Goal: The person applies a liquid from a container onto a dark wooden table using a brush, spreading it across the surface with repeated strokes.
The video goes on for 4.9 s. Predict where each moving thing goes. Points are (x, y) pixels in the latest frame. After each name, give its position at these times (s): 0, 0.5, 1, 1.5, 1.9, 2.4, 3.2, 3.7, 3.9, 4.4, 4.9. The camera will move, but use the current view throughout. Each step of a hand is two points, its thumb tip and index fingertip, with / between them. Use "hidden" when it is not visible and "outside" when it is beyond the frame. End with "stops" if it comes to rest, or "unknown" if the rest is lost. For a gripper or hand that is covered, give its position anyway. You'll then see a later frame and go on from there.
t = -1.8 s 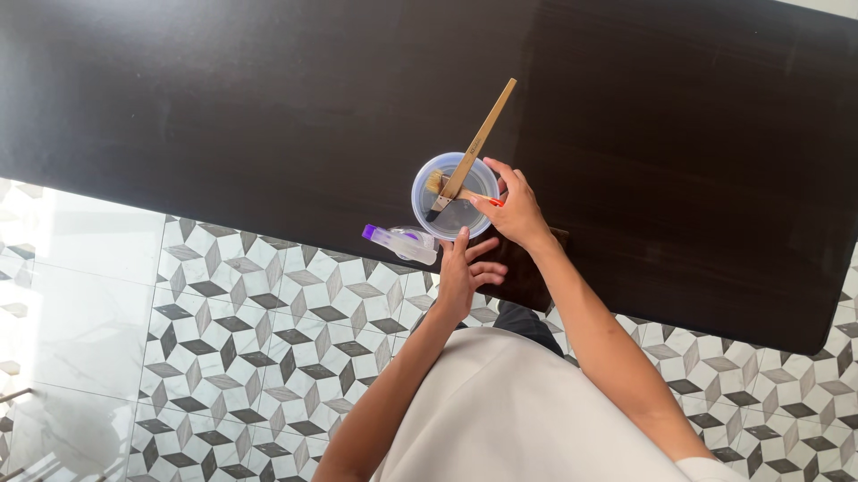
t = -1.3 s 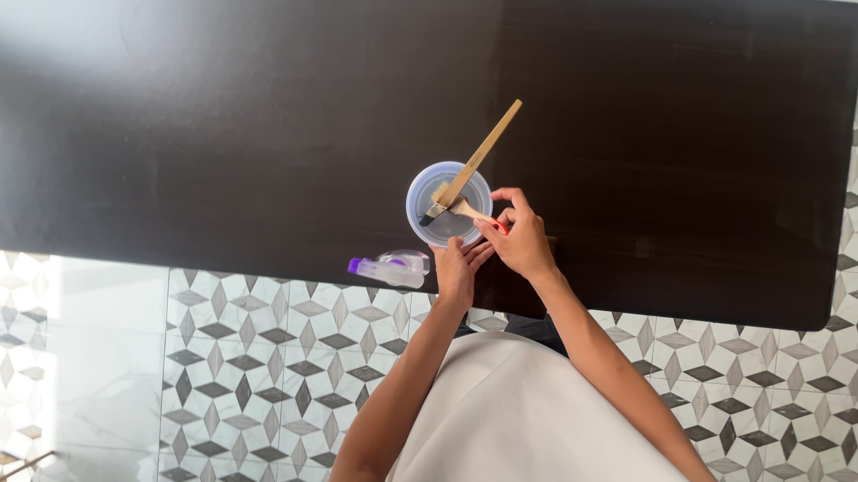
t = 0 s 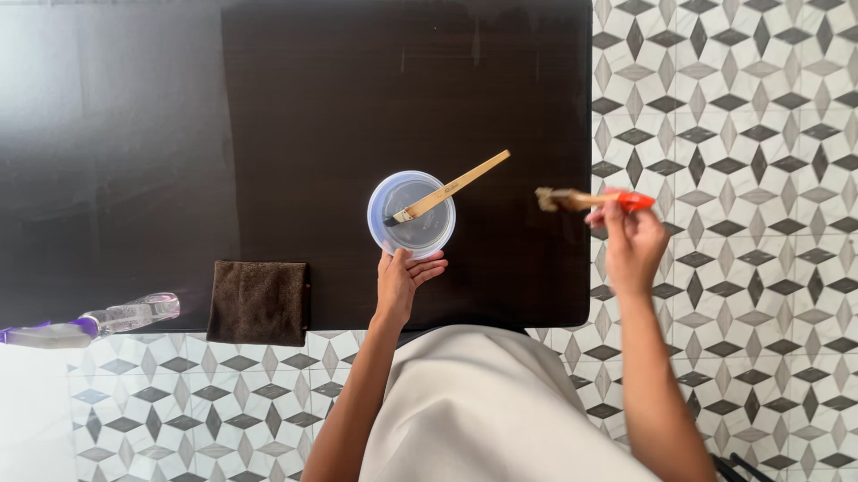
clear round plastic container: (412, 214) (423, 216) (435, 193) (439, 198) (435, 198) (434, 195) (435, 190) (436, 190) (436, 201) (431, 227) (424, 252)
brush with orange-tipped handle: (595, 199) (585, 137) (591, 64) outside outside (581, 99) (570, 176) (562, 32) outside (547, 18) (543, 209)
long wooden brush with black bristles: (448, 189) (467, 205) (480, 197) (484, 208) (480, 209) (478, 206) (479, 201) (480, 199) (480, 216) (477, 247) (469, 272)
left hand: (404, 248)/(414, 236) (404, 238)/(417, 231) (414, 201)/(420, 193) (421, 176)/(406, 175) (414, 180)/(404, 174) (409, 182)/(403, 176) (408, 185)/(410, 185) (407, 180)/(412, 177) (402, 185)/(410, 178) (397, 209)/(410, 204) (397, 247)/(401, 233)
right hand: (611, 201)/(605, 193) (594, 135)/(591, 128) (597, 54)/(599, 49) outside outside (591, 103)/(586, 86) (581, 172)/(576, 156) (568, 19)/(569, 15) outside (552, 21)/(545, 9) (561, 217)/(544, 206)

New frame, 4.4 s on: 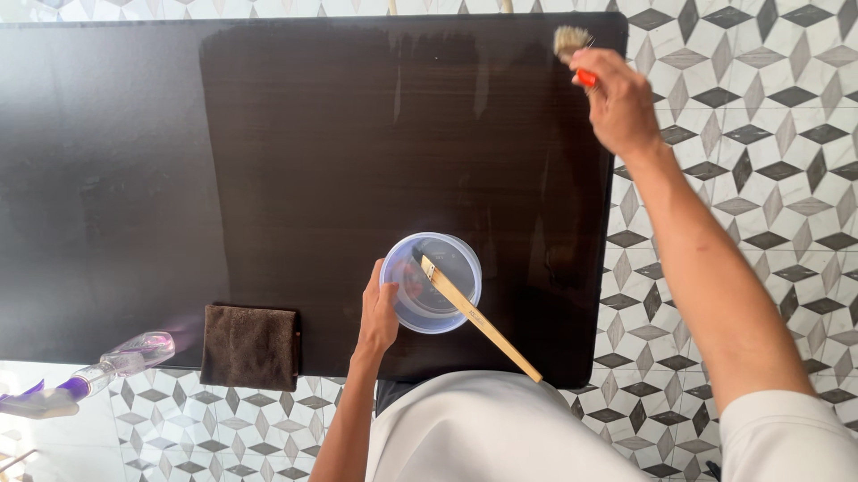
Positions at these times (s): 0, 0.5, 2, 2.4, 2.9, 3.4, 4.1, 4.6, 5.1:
clear round plastic container: (430, 283) (423, 311) (418, 318) (412, 321) (395, 339) (403, 332) (394, 331) (386, 345) (387, 327)
brush with orange-tipped handle: (578, 59) (553, 281) (513, 25) (490, 170) (472, 320) (470, 147) (480, 127) (453, 340) (442, 194)
long wooden brush with black bristles: (476, 316) (467, 339) (466, 346) (457, 349) (437, 366) (444, 364) (435, 363) (428, 374) (430, 356)
left hand: (390, 283)/(406, 270) (390, 317)/(397, 295) (381, 323)/(386, 296) (377, 327)/(386, 302) (362, 343)/(370, 322) (368, 336)/(377, 314) (359, 334)/(368, 315) (354, 349)/(360, 327) (353, 333)/(358, 309)
right hand: (581, 72)/(572, 60) (568, 297)/(550, 288) (512, 32)/(509, 24) (503, 183)/(483, 177) (491, 333)/(470, 332) (475, 154)/(466, 146) (484, 139)/(473, 132) (459, 348)/(451, 340) (446, 190)/(446, 186)

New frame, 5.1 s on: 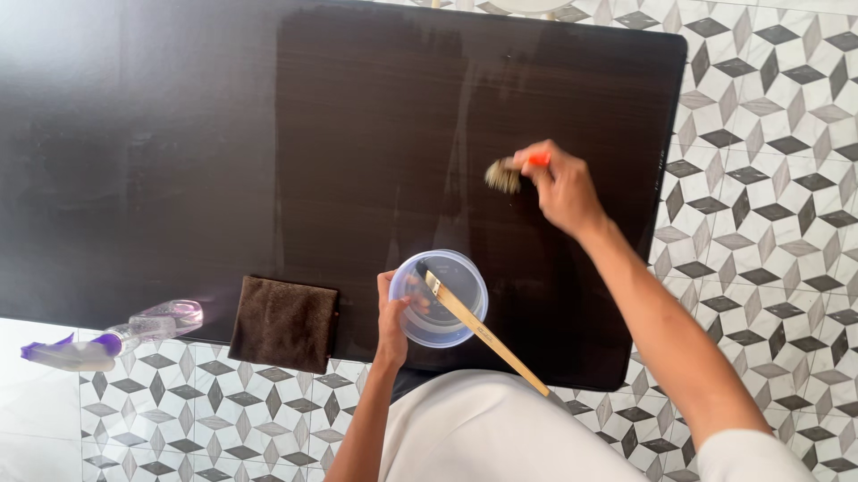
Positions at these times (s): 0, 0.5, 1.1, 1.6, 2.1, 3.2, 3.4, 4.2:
clear round plastic container: (438, 299) (409, 287) (380, 312) (383, 333) (386, 306) (358, 326) (343, 335) (301, 281)
brush with orange-tipped handle: (519, 166) (520, 22) (483, 212) (463, 300) (465, 132) (421, 252) (406, 302) (404, 151)
long wooden brush with black bristles: (481, 329) (451, 324) (415, 348) (419, 370) (423, 343) (398, 356) (380, 367) (338, 313)
folded brown cloth: (284, 324) (284, 324) (284, 324) (284, 324) (284, 324) (284, 324) (284, 324) (213, 290)
left hand: (406, 300)/(409, 279) (375, 286)/(381, 265) (346, 309)/(354, 285) (350, 332)/(359, 306) (351, 303)/(361, 280) (324, 325)/(334, 300) (309, 335)/(319, 307) (266, 281)/(277, 259)
right hand: (525, 161)/(524, 159) (523, 14)/(524, 13) (494, 223)/(477, 213) (470, 307)/(462, 300) (468, 132)/(465, 128) (434, 263)/(415, 258) (416, 311)/(400, 307) (405, 158)/(398, 147)

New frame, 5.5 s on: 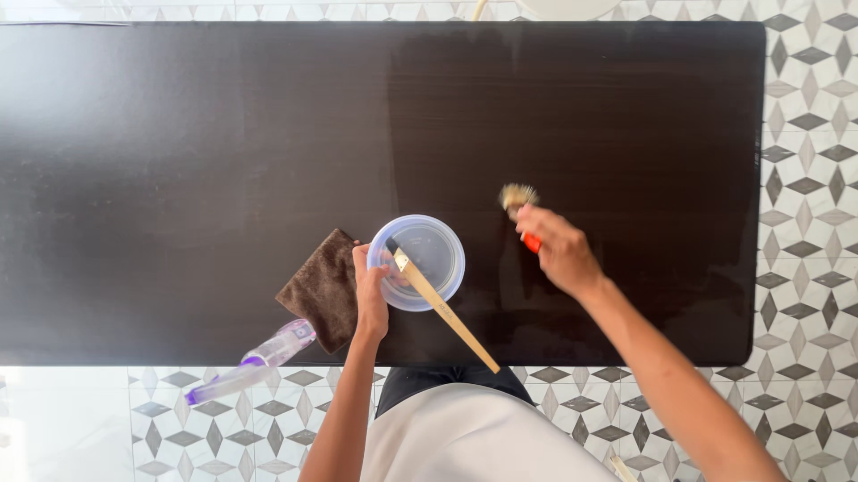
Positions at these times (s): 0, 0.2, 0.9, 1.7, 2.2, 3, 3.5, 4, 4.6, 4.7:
clear round plastic container: (417, 262) (415, 281) (391, 271) (418, 257) (404, 262) (417, 254) (426, 243) (430, 242) (442, 244) (443, 243)
brush with orange-tipped handle: (524, 220) (516, 282) (497, 191) (522, 21) (482, 204) (509, 39) (507, 84) (501, 89) (493, 77) (492, 76)
long wooden brush with black bristles: (441, 307) (440, 326) (420, 308) (448, 298) (430, 304) (442, 300) (453, 287) (457, 287) (465, 285) (465, 284)
folded brown cloth: (331, 288) (328, 292) (330, 258) stops
left hand: (382, 269)/(383, 252) (382, 285)/(381, 270) (359, 279)/(358, 266) (386, 257)/(386, 248) (372, 260)/(377, 253) (385, 247)/(388, 237) (394, 240)/(396, 230) (399, 239)/(401, 228) (409, 240)/(411, 223) (409, 239)/(412, 222)
right hand: (542, 232)/(522, 225) (532, 293)/(513, 289) (504, 196)/(491, 189) (521, 23)/(517, 18) (486, 211)/(484, 207) (514, 30)/(511, 27) (512, 105)/(506, 95) (507, 85)/(506, 84) (496, 65)/(494, 67) (495, 65)/(493, 69)

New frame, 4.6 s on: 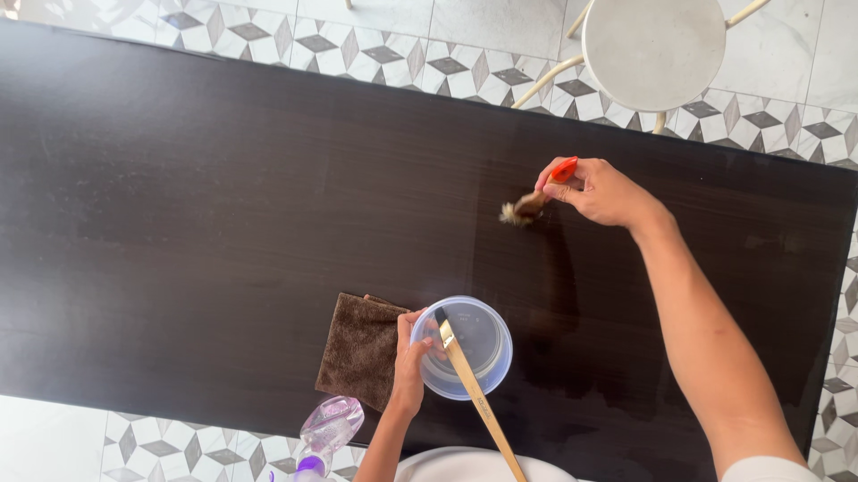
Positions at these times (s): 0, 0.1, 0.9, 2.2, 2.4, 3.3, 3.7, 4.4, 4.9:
clear round plastic container: (461, 348) (462, 347) (461, 362) (415, 455) (396, 447) (355, 457) (372, 417) (399, 355) (392, 380)
brush with orange-tipped handle: (540, 193) (539, 192) (496, 244) outside outside (434, 447) (442, 356) (452, 142) (440, 199)
long wooden brush with black bristles: (480, 399) (480, 398) (484, 420) outside outside outside (403, 462) (435, 401) (426, 429)
left hand: (429, 342)/(431, 317) (430, 341)/(431, 315) (427, 359)/(427, 334) (382, 456)/(384, 434) (361, 455)/(363, 432) (320, 459)/(327, 438) (339, 416)/(343, 399) (366, 359)/(369, 338) (357, 383)/(364, 357)
right hand: (545, 183)/(542, 184) (544, 183)/(541, 185) (500, 256)/(494, 249) outside outside (440, 456)/(430, 448) (449, 361)/(440, 355) (457, 146)/(447, 141) (452, 212)/(436, 205)

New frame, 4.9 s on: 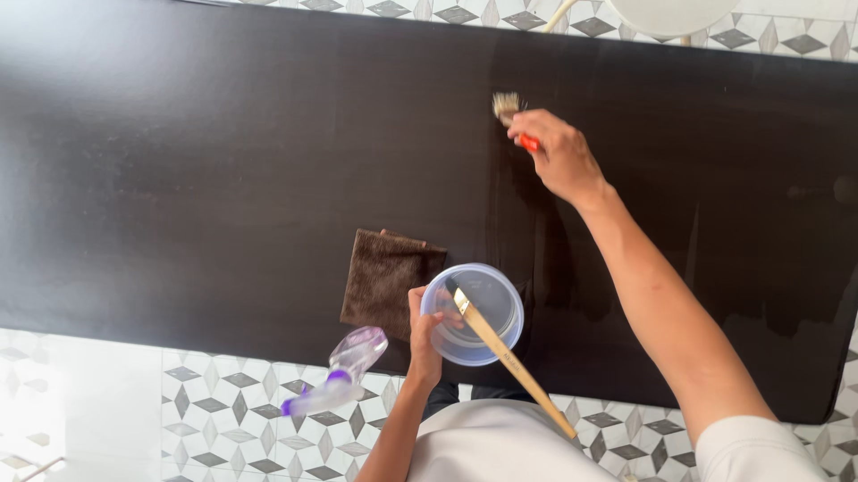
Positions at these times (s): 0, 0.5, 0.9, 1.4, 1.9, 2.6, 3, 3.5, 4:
clear round plastic container: (472, 315) (448, 376) (428, 418) (449, 395) (485, 344) (498, 337) (463, 372) (419, 440) (430, 441)
brush with orange-tipped handle: (516, 126) (495, 314) (496, 417) (521, 355) (548, 209) (564, 83) (534, 235) (495, 434) (508, 399)
long wooden brush with black bristles: (509, 360) (484, 422) (459, 464) (481, 439) (523, 388) (542, 373) (505, 410) (457, 475) (465, 481)
left hand: (439, 318)/(441, 295) (413, 378)/(416, 354) (392, 419)/(402, 398) (415, 397)/(418, 379) (453, 349)/(452, 325) (467, 344)/(466, 321) (432, 380)/(430, 355) (389, 450)/(391, 423) (398, 446)/(402, 420)
right hand: (529, 139)/(513, 133) (515, 332)/(492, 323) (499, 428)/(489, 418) (531, 361)/(520, 353) (556, 213)/(549, 206) (573, 97)/(554, 91) (553, 253)/(533, 246) (507, 447)/(495, 441) (510, 408)/(505, 401)

